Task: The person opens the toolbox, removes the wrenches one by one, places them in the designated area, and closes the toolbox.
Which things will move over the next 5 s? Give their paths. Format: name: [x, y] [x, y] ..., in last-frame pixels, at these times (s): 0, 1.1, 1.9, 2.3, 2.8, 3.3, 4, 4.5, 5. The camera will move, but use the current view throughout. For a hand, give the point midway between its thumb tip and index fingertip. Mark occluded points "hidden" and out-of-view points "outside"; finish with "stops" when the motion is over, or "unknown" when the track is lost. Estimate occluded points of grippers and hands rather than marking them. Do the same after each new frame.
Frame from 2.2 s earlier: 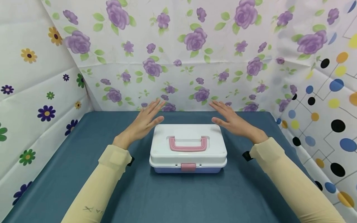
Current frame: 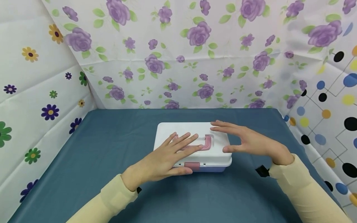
left hand: [194, 157] [195, 170] [197, 177] [196, 183] [195, 180] [195, 177] [194, 167] stops
right hand: [214, 138] [215, 152] stops

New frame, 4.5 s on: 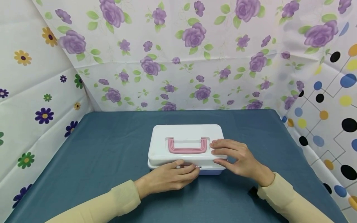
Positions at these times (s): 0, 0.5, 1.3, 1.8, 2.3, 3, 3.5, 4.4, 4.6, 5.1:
left hand: [190, 170] [192, 170] [192, 174] [191, 175] [190, 175] [190, 179] [192, 187] [189, 191] [188, 189] [188, 186]

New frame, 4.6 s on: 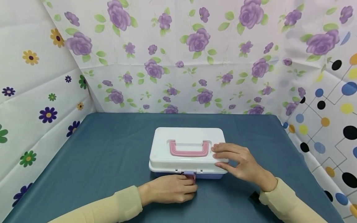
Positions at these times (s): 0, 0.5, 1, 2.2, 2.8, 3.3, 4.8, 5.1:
left hand: [189, 192] [189, 190] [191, 192] [164, 157] [161, 159] [162, 160] [162, 155] [161, 152]

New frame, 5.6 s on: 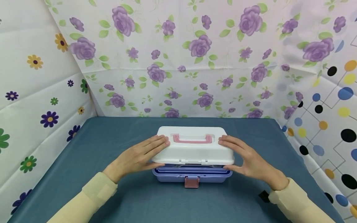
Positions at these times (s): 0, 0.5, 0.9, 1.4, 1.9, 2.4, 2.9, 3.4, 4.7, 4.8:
left hand: [164, 155] [163, 151] [162, 148] [160, 146] [156, 147] [156, 147] [155, 146] [155, 144] [155, 138] [155, 136]
right hand: [219, 154] [222, 149] [223, 147] [226, 143] [226, 147] [227, 148] [228, 148] [228, 145] [229, 139] [229, 138]

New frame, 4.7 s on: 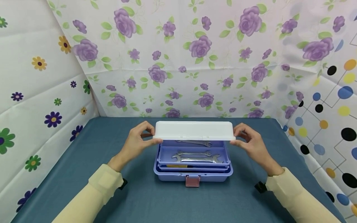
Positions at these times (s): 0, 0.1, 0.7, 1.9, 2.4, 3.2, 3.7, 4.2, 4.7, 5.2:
white and blue plastic toolbox: [194, 152] [194, 152] [194, 149] [194, 146] [193, 145] [194, 144] stops
left hand: [156, 137] [156, 136] [157, 128] [157, 120] [157, 118] [156, 113] [156, 111] [156, 109] stops
right hand: [229, 138] [229, 138] [229, 130] [228, 119] [227, 118] [227, 113] [226, 112] [226, 110] [225, 109] [224, 107]

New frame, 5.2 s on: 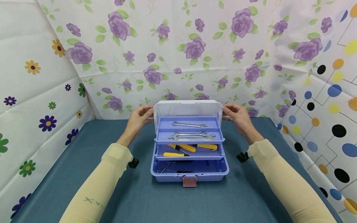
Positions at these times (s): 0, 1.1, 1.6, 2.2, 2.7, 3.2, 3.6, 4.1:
left hand: [152, 108] [153, 108] [154, 110] [154, 112] [155, 114] [156, 116] [157, 117] [158, 120]
right hand: [219, 107] [217, 107] [216, 109] [215, 110] [214, 112] [213, 115] [213, 116] [212, 119]

